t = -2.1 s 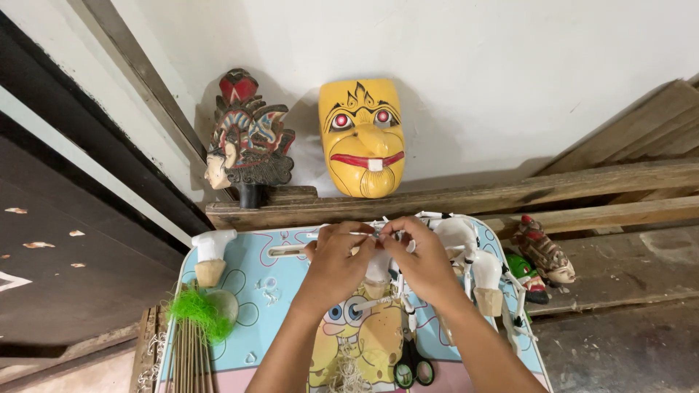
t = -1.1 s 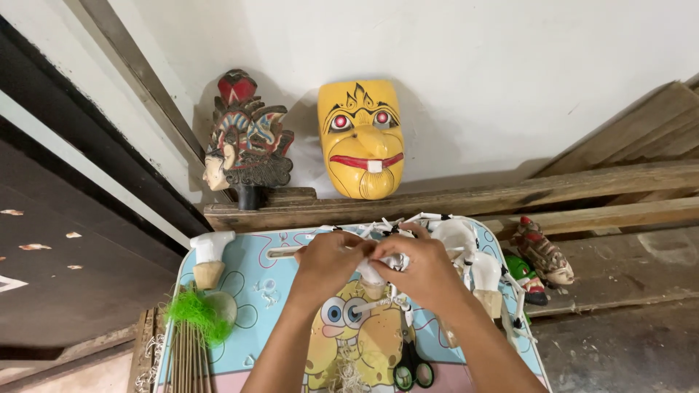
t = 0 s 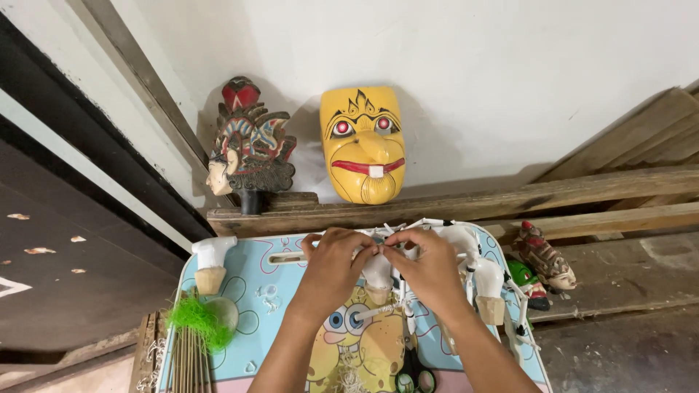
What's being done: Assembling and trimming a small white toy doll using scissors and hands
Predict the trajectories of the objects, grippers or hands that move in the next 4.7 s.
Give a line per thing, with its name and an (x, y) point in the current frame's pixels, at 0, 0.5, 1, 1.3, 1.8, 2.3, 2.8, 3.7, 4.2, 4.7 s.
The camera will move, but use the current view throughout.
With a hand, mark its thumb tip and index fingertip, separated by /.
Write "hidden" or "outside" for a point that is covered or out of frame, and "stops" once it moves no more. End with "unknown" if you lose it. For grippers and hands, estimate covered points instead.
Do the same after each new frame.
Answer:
right hand: (382, 250)/(383, 242) (379, 253)/(378, 244) (379, 254)/(380, 249) (381, 252)/(379, 248) (382, 248)/(379, 242) (381, 248)/(377, 244) (384, 252)/(380, 251) (390, 244)/(385, 241) (393, 240)/(390, 241) (411, 245)/(404, 237)

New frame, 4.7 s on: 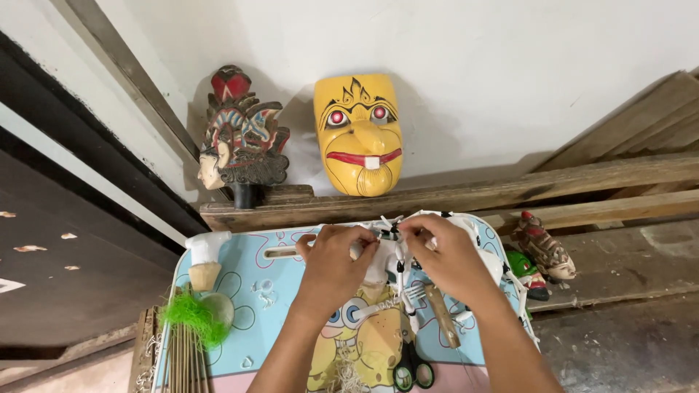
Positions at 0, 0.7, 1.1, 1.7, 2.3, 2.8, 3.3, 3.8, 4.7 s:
left hand: (373, 250)/(375, 243) (394, 275)/(384, 237) (401, 277)/(391, 261) (389, 282)/(387, 275) (390, 285)/(387, 275) (387, 283)/(383, 270) (389, 289)/(388, 274) (382, 290)/(379, 283) (377, 284)/(375, 279)
right hand: (409, 239)/(401, 230) (399, 265)/(394, 262) (395, 267)/(398, 276) (392, 272)/(401, 283) (405, 265)/(393, 261) (391, 274)/(390, 273) (392, 273)/(390, 284) (393, 288)/(400, 302) (406, 286)/(410, 300)

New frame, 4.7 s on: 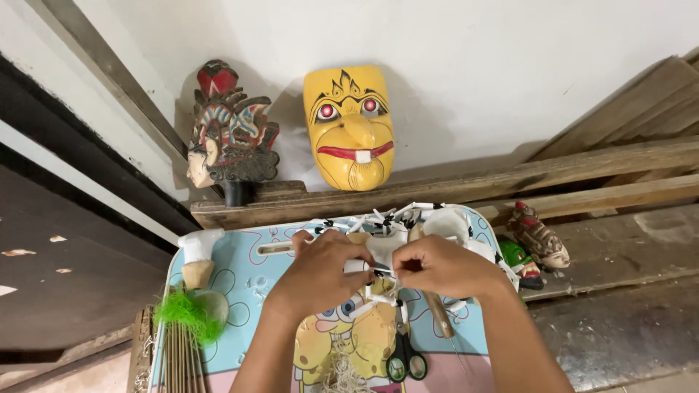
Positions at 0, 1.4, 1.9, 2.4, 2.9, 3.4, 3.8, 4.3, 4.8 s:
black and green scissors: (403, 349) (403, 349) (403, 349) (403, 349) (400, 361) (405, 356) (413, 338) (425, 309) (416, 277)
wooden-handled craft tool: (437, 310) (437, 310) (437, 310) (437, 310) (437, 310) (437, 310) (437, 310) (420, 287) (436, 328)
left hand: (371, 277)/(369, 271) (380, 265)/(381, 265) (375, 262)/(376, 261) (370, 255)/(373, 262) (366, 253)/(368, 259) stops
right hand: (400, 278)/(404, 291) (387, 269)/(386, 267) (392, 263)/(385, 262) (409, 348)/(414, 334) (399, 366)/(405, 332) (420, 326)/(406, 321) (414, 319)/(405, 315) (454, 319)/(432, 308) (432, 301)/(423, 280)

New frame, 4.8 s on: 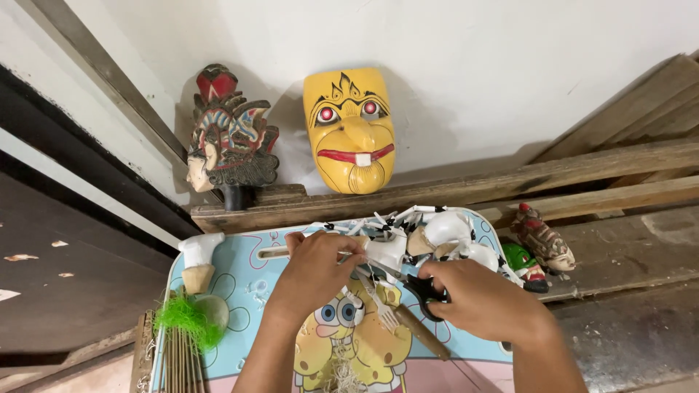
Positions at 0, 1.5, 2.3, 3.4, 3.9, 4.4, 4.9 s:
white doll torso with jointed arms: (384, 251) (385, 250) (385, 250) (383, 254) (381, 255) (381, 255) (357, 250)
black and green scissors: (413, 284) (381, 272) (385, 270) (401, 297) (382, 332) (377, 331) (384, 332)
left hand: (361, 255)/(364, 263) (355, 249)/(360, 262) (356, 254)/(360, 252) (354, 241)/(355, 250) (350, 232)/(350, 234) (347, 229)/(347, 231) (366, 240)/(369, 236)
right hand: (432, 305)/(422, 284) (381, 276)/(383, 299) (382, 280)/(385, 292) (405, 319)/(403, 314) (410, 339)/(399, 323) (418, 327)/(408, 334) (363, 256)/(365, 237)

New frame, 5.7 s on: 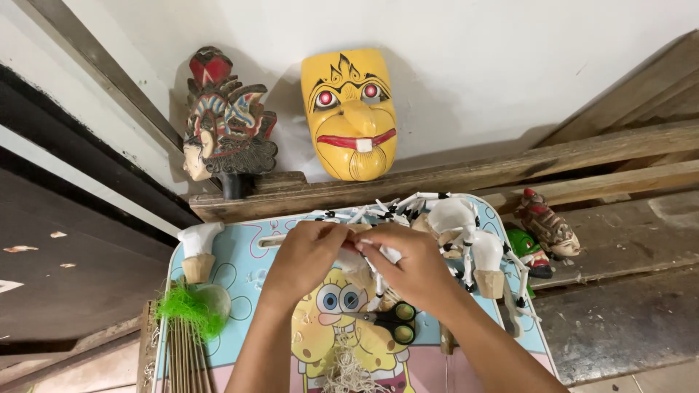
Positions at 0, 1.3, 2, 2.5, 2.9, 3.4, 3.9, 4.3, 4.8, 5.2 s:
left hand: (346, 225)/(358, 241) (346, 236)/(345, 238) (345, 239)/(352, 234) (349, 236)/(354, 233) (348, 234)/(350, 231) (348, 236)/(351, 233) stops
right hand: (361, 246)/(351, 237) (360, 239)/(359, 228) (362, 235)/(360, 226) (369, 231)/(367, 218) (358, 243)/(360, 221) (361, 240)/(358, 229) (364, 235)/(360, 227) (367, 231)/(363, 214) (365, 237)/(362, 222) (361, 238)/(361, 216)

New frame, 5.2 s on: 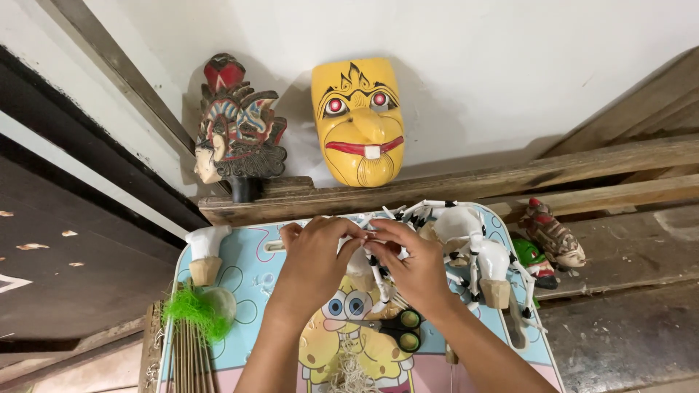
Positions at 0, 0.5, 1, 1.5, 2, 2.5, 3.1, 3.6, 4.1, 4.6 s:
white doll torso with jointed arms: (357, 264) (361, 264) (361, 266) (361, 269) (356, 269) (356, 269) (358, 273) (359, 279) stops
right hand: (368, 244)/(368, 221) (377, 243)/(380, 225) (374, 245)/(381, 224) (373, 245)/(385, 224) (371, 240)/(368, 237) (364, 242)/(362, 240) (367, 251)/(367, 245) (370, 250)/(369, 248) (376, 242)/(371, 240) (380, 243)/(373, 239)

